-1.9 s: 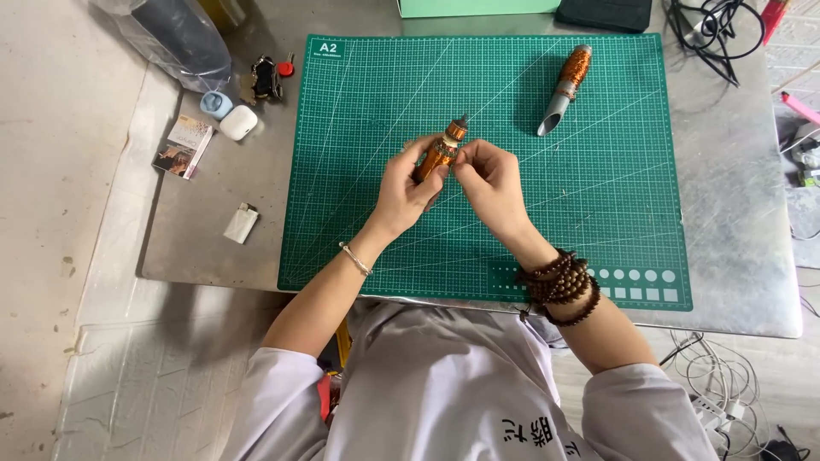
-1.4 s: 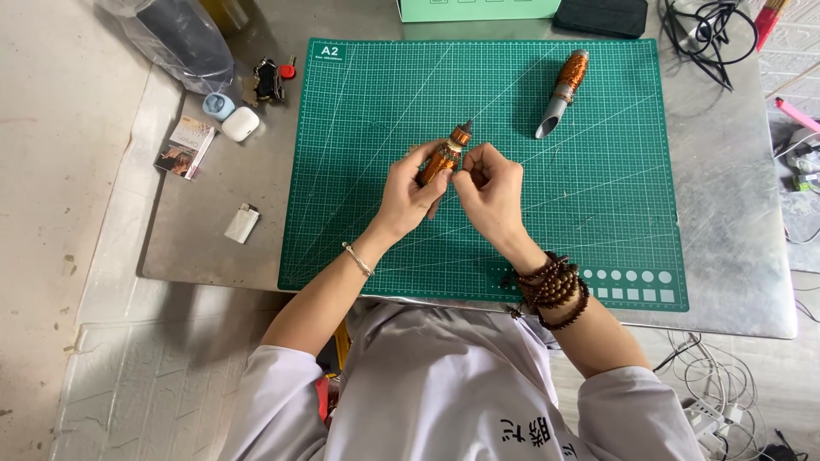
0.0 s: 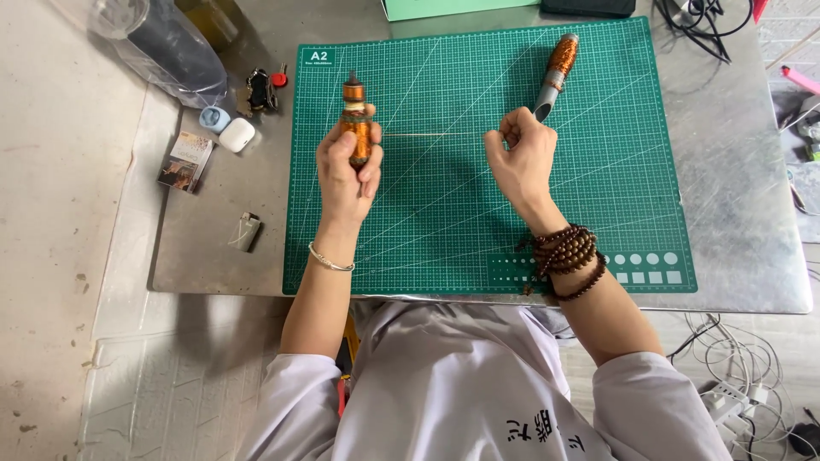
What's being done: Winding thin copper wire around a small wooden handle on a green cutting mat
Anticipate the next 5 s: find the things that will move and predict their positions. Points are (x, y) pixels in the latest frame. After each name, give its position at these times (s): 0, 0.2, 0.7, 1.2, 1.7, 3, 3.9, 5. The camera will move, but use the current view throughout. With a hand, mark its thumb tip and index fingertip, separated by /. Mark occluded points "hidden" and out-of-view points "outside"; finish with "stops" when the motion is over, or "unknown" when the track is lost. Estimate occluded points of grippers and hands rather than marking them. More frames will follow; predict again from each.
copper-wire-wound handle with pointed tip: (356, 132) (323, 127) (287, 119) (402, 110) (419, 132) stops
left hand: (353, 131)/(375, 111) (317, 128)/(337, 105) (282, 120)/(301, 92) (403, 116)/(416, 90) (405, 122)/(439, 109) (416, 130)/(440, 106) (424, 147)/(442, 120) (416, 147)/(441, 119)
right hand: (498, 135)/(499, 137) (500, 135)/(501, 137) (505, 137)/(506, 135) (439, 135)/(430, 99) (442, 143)/(442, 147) (444, 139)/(449, 147) (439, 146)/(437, 151) (434, 145)/(437, 152)

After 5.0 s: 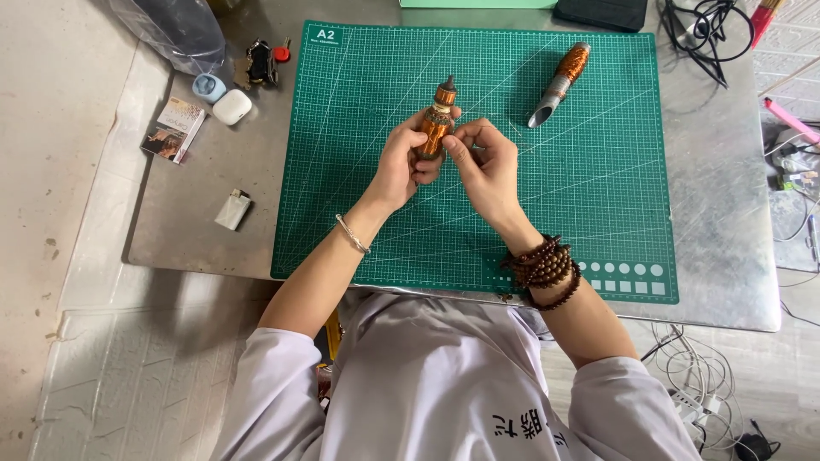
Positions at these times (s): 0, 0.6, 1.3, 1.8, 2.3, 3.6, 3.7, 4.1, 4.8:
left hand: (427, 137)/(455, 111) (427, 134)/(457, 113) (423, 118)/(450, 110) (427, 122)/(454, 108) (433, 135)/(454, 112) (425, 135)/(455, 114) (425, 133)/(458, 113) (434, 133)/(461, 109) (427, 118)/(452, 103)

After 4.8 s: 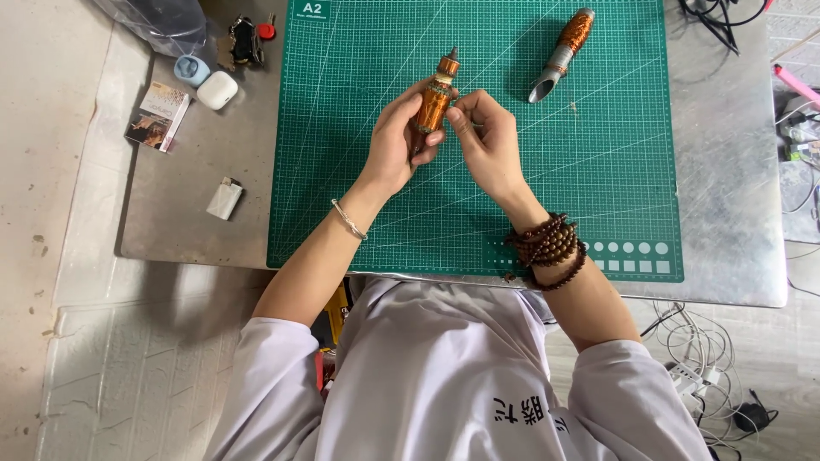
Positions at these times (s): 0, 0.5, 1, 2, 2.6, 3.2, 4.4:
left hand: (421, 95)/(447, 78) (434, 106)/(456, 93) (428, 109)/(449, 86) (425, 100)/(450, 86) (420, 104)/(450, 90) (431, 115)/(458, 94) (420, 103)/(451, 85)

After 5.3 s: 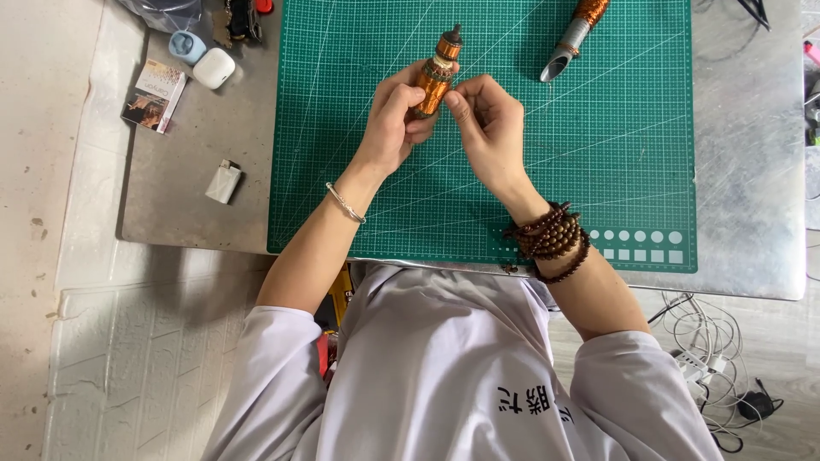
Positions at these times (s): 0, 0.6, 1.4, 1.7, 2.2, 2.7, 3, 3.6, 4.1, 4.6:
left hand: (425, 90)/(460, 71) (426, 76)/(460, 65) (425, 92)/(449, 78) (427, 83)/(457, 69) (426, 75)/(454, 59) (428, 89)/(452, 60) (435, 95)/(455, 69) (438, 92)/(458, 72) (433, 75)/(453, 45) (433, 89)/(455, 52)

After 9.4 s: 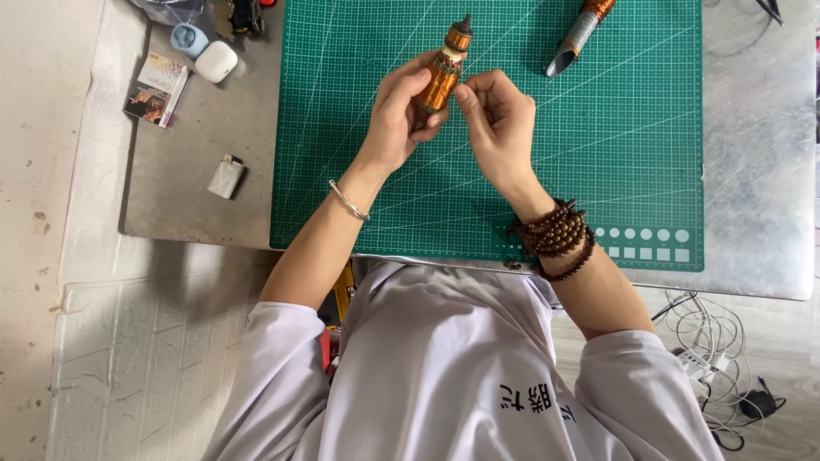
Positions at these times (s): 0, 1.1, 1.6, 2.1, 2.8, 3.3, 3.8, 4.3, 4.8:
left hand: (429, 73)/(456, 62) (438, 86)/(463, 73) (435, 72)/(468, 59) (428, 73)/(468, 54) (435, 92)/(467, 86) (433, 78)/(473, 75) (430, 77)/(473, 70) (433, 79)/(462, 70) (439, 93)/(458, 68)

